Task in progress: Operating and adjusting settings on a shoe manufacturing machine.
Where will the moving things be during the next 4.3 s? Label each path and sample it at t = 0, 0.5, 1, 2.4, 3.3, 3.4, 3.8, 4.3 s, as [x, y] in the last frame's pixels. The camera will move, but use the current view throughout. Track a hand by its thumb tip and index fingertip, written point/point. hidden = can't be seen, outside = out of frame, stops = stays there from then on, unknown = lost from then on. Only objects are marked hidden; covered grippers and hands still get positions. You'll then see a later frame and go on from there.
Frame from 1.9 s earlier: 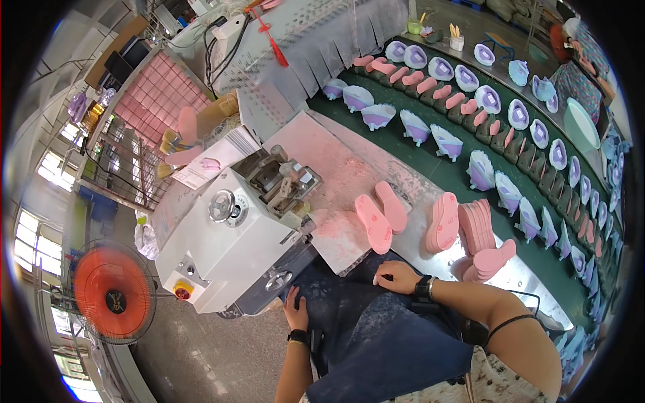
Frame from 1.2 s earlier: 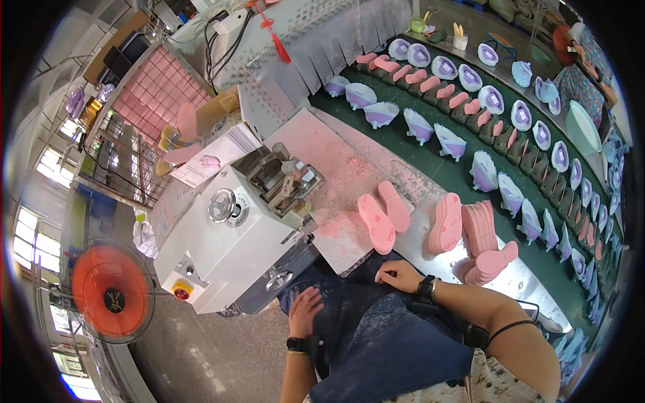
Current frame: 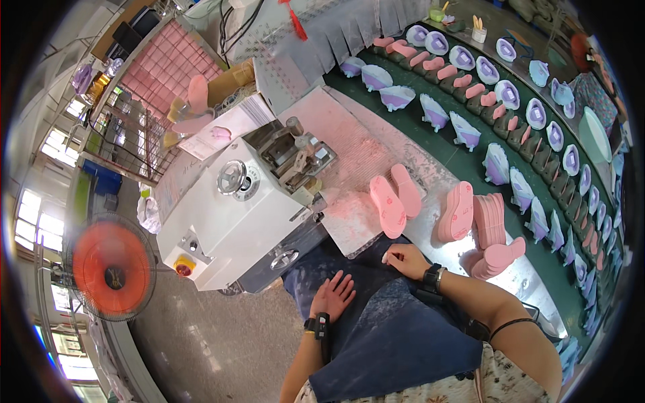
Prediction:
left hand: [327, 279]/[341, 271] [271, 215]/[288, 204] [277, 216]/[290, 205] [266, 217]/[294, 226] [276, 198]/[306, 211] [278, 193]/[305, 205] [262, 194]/[299, 211] [232, 211]/[276, 208]

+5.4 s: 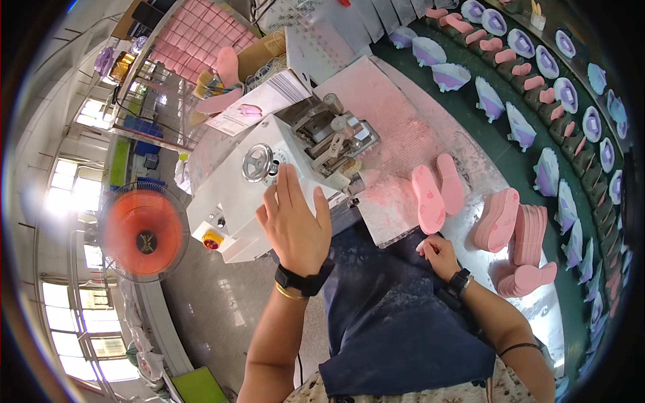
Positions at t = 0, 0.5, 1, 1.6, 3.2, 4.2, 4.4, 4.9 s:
left hand: [319, 191]/[288, 167] [321, 154]/[286, 146] [306, 210]/[297, 198] [268, 193]/[263, 162] [263, 175]/[256, 149] [259, 164]/[250, 144] [259, 172]/[252, 150] [265, 162]/[261, 139]

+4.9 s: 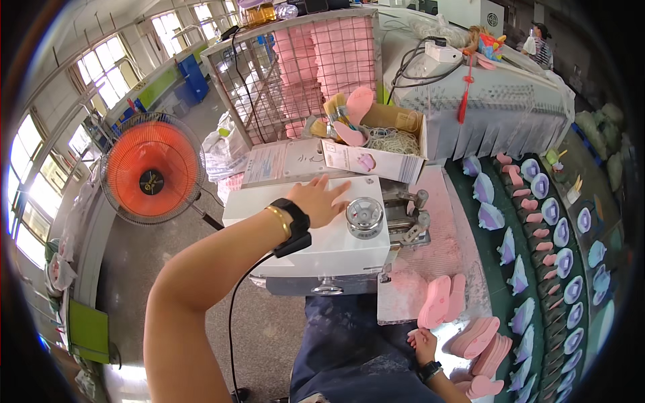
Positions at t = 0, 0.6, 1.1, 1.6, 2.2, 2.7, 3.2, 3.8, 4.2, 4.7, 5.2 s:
left hand: [345, 207]/[347, 185] [329, 205]/[322, 181] [272, 213]/[272, 191] [284, 210]/[283, 188] [293, 216]/[290, 191] [282, 186]/[281, 181] [282, 176]/[285, 176] [265, 203]/[259, 188] [301, 208]/[294, 184] [295, 234]/[295, 207] [203, 224]/[196, 212]

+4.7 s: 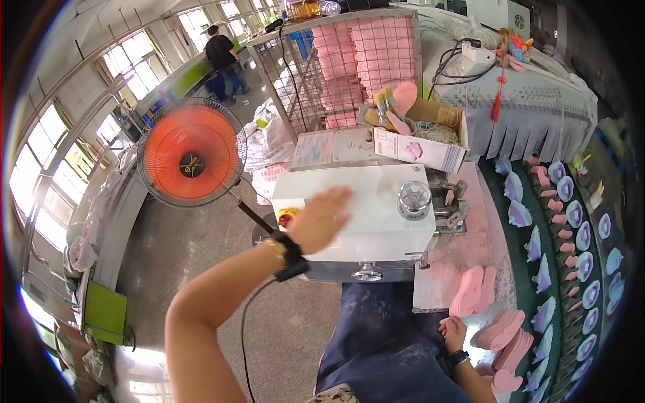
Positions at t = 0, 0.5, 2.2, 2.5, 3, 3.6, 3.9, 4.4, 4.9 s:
left hand: [342, 217]/[342, 192] [245, 207]/[238, 195] [284, 227]/[284, 200] [388, 247]/[376, 214] [358, 252]/[342, 226] [318, 247]/[311, 223] [318, 241]/[310, 218] [319, 246]/[314, 222] [319, 235]/[308, 209]

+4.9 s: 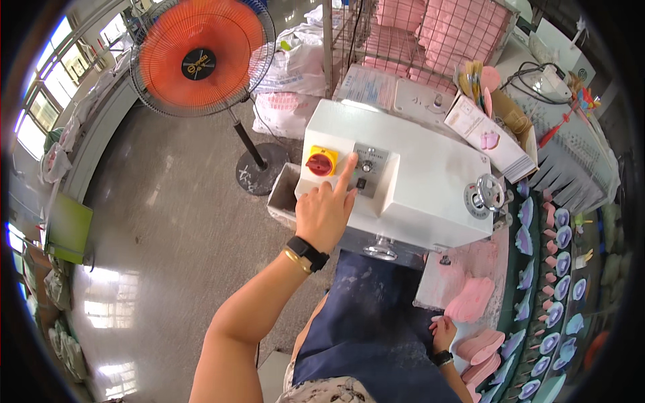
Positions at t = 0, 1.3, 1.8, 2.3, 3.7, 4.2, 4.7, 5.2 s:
left hand: [351, 193]/[352, 157] [358, 191]/[361, 150] [354, 211]/[357, 171] [355, 211]/[349, 167] [356, 217]/[346, 177] [343, 191]/[345, 148] [350, 194]/[355, 149] [369, 196]/[377, 153]

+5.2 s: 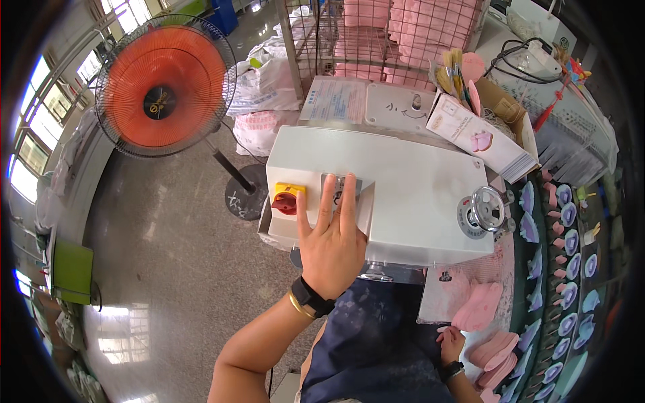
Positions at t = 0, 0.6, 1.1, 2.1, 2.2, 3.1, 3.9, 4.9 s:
left hand: [349, 228]/[350, 180] [348, 272]/[350, 230] [352, 240]/[350, 189] [328, 273]/[341, 238] [333, 267]/[346, 226] [306, 244]/[339, 207] [364, 257]/[357, 227] [358, 265]/[360, 232]

